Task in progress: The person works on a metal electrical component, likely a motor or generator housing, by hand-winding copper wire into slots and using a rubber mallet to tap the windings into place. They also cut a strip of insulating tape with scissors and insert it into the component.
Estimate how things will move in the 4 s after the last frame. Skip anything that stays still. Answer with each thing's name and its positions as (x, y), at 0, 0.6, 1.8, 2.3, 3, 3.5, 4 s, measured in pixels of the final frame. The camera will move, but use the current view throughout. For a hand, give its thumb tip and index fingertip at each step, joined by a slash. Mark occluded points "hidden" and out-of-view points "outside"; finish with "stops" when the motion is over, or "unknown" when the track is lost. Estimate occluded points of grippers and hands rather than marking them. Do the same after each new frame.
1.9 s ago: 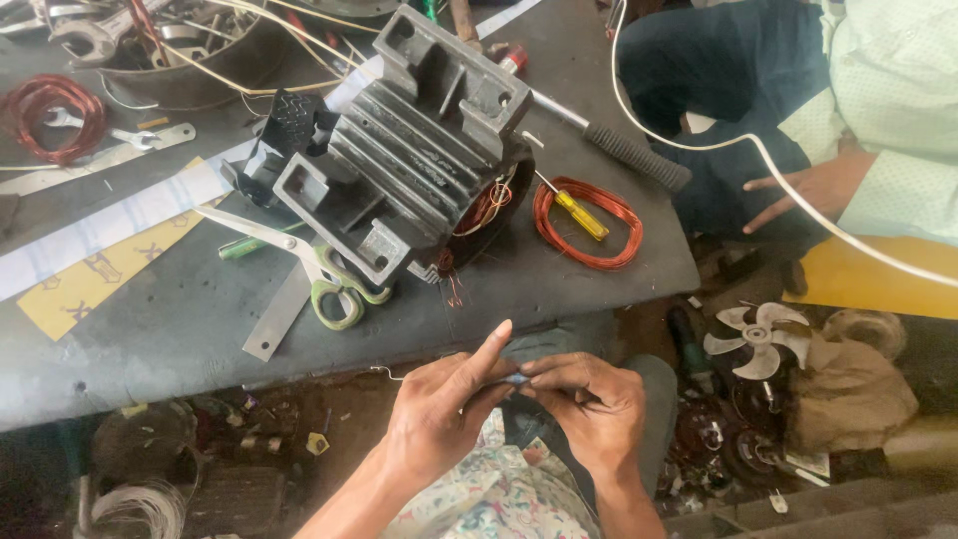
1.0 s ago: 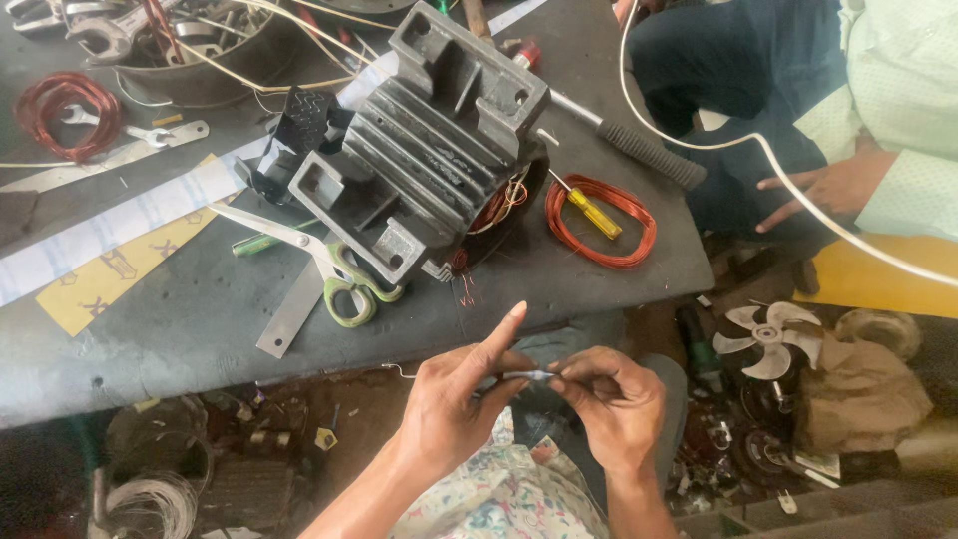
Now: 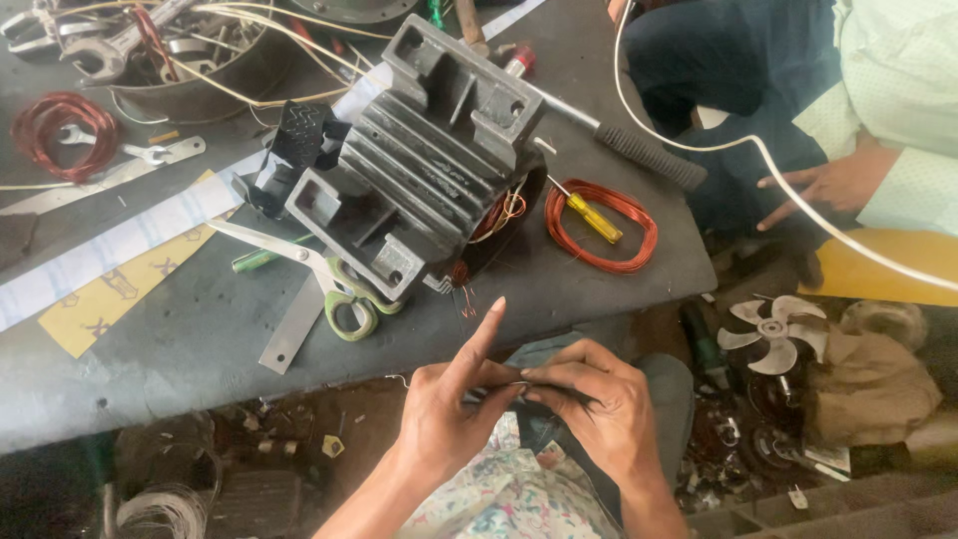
small grey-blue insulation strip: (522, 385) (582, 325) hidden hidden hidden hidden hidden
left hand: (513, 389)/(496, 297) (445, 357)/(436, 302) (291, 142)/(373, 128) (302, 147)/(385, 147) (303, 148)/(386, 149) (305, 151)/(384, 150) (294, 164)/(361, 167)
right hand: (529, 393)/(528, 369) (558, 323)/(563, 309) (493, 225)/(505, 204) (489, 220)/(500, 194) (492, 226)/(500, 199) (484, 229)/(499, 197) (484, 219)/(496, 196)

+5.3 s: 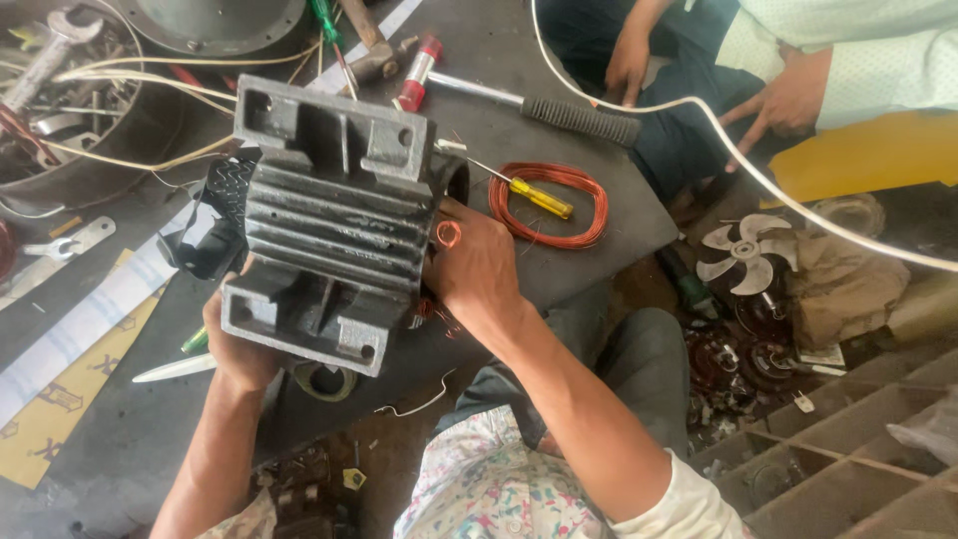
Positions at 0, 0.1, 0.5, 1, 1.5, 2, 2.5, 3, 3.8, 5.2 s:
grey finned metal motor housing: (335, 229) (330, 231) (327, 241) (319, 246) (315, 259) (313, 242) (312, 240) (317, 243) (309, 248) (306, 257)
left hand: (250, 285)/(281, 266) (239, 287)/(278, 267) (218, 293)/(263, 304) (201, 304)/(249, 312) (197, 305)/(251, 301) (200, 287)/(262, 265) (201, 289)/(250, 288) (202, 290)/(264, 262) (197, 294)/(263, 264) (187, 301)/(250, 274)

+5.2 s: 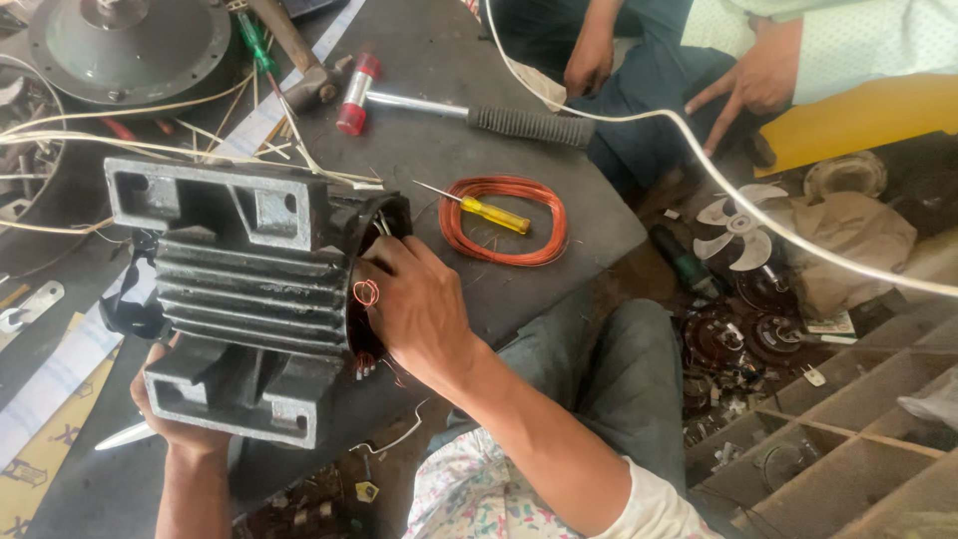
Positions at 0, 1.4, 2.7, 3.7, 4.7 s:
left hand: (143, 351)/(208, 315) (147, 307)/(208, 263) (269, 239)/(282, 229) (131, 286)/(214, 261) (166, 303)/(227, 273)
right hand: (365, 287)/(349, 270) (370, 283)/(357, 262) (351, 269)/(394, 175) (389, 321)/(357, 281) (382, 337)/(347, 280)

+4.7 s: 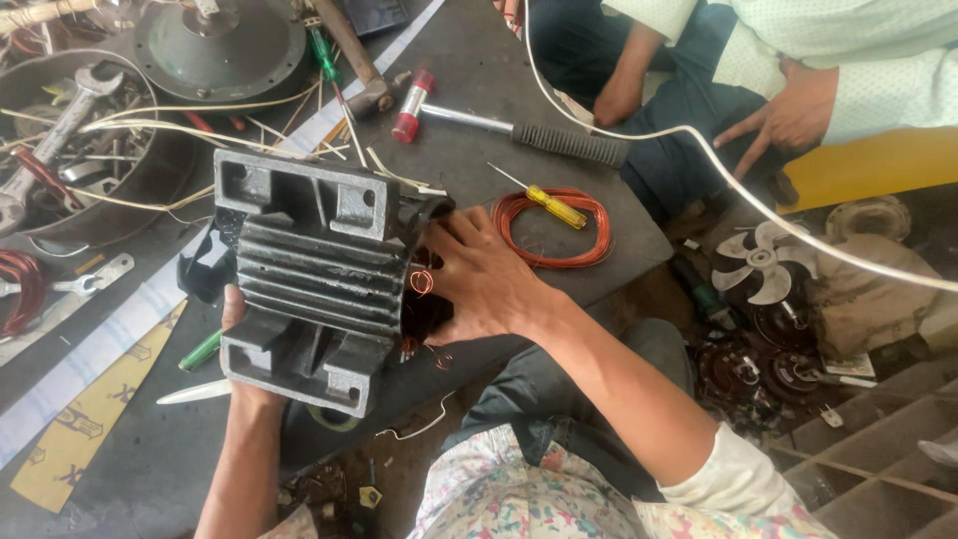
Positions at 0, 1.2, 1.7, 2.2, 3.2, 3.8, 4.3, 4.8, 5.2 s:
grey finned metal motor housing: (320, 281) (362, 285) (351, 267) (350, 262) (292, 308) (292, 309) (308, 301) (315, 289) (309, 297)
left hand: (227, 286)/(282, 262) (321, 278)/(332, 242) (307, 237)/(322, 222) (311, 247)/(321, 226) (296, 236)/(305, 232) (297, 235)/(307, 236) (284, 230)/(300, 229) (173, 342)/(250, 270) (185, 339)/(253, 271)
right hand: (425, 333)/(399, 275) (395, 272)/(397, 238) (399, 263)/(395, 238) (405, 267)/(402, 248) (447, 284)/(477, 196) (387, 279)/(439, 184) (439, 269)/(465, 199) (424, 350)/(405, 308) (421, 358)/(406, 302)

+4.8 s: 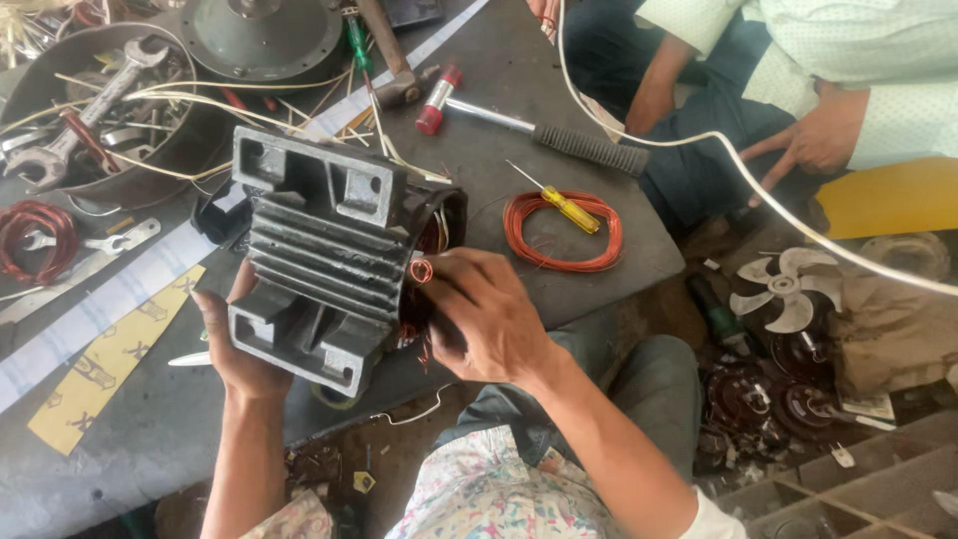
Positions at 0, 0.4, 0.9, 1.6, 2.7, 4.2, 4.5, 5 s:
grey finned metal motor housing: (329, 259) (323, 266) (327, 266) (335, 272) (349, 267) (343, 259) (337, 251) (331, 247)
left hand: (191, 294)/(270, 237) (202, 293)/(274, 238) (208, 289)/(278, 232) (294, 247)/(297, 215) (300, 240)/(299, 214) (347, 212)/(367, 208) (352, 204)/(374, 206) (344, 192)/(373, 200)
right hand: (429, 330)/(413, 285) (426, 338)/(416, 281) (442, 330)/(420, 282) (429, 279)/(429, 246) (418, 266)/(425, 238) (431, 240)/(479, 156) (421, 238)/(475, 155) (423, 243)/(472, 164)

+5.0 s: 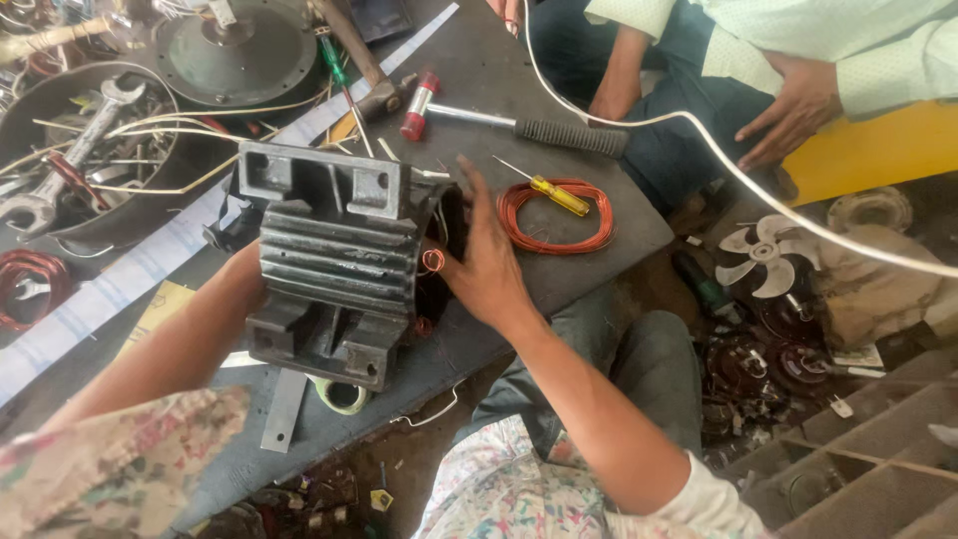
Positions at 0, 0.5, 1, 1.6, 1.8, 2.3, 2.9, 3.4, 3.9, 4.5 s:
grey finned metal motor housing: (340, 260) (344, 268) (330, 275) (330, 280) (331, 281) (349, 238) (358, 233) (373, 246) (362, 236) (341, 322)
left hand: (346, 208)/(373, 214) (228, 289)/(291, 246) (242, 299)/(278, 264) (240, 308)/(275, 270) (237, 312)/(287, 270) (245, 282)/(296, 256) (320, 242)/(329, 212) (322, 238)/(334, 205) (331, 234)/(346, 197) (323, 268)/(334, 237)
right hand: (432, 247)/(474, 167) (451, 333)/(435, 275) (458, 343)/(438, 282) (467, 346)/(434, 294) (467, 349)/(431, 294) (457, 311)/(452, 260) (439, 272)/(434, 258) (449, 267)/(434, 251) (469, 263)/(466, 246) (425, 301)/(443, 213)

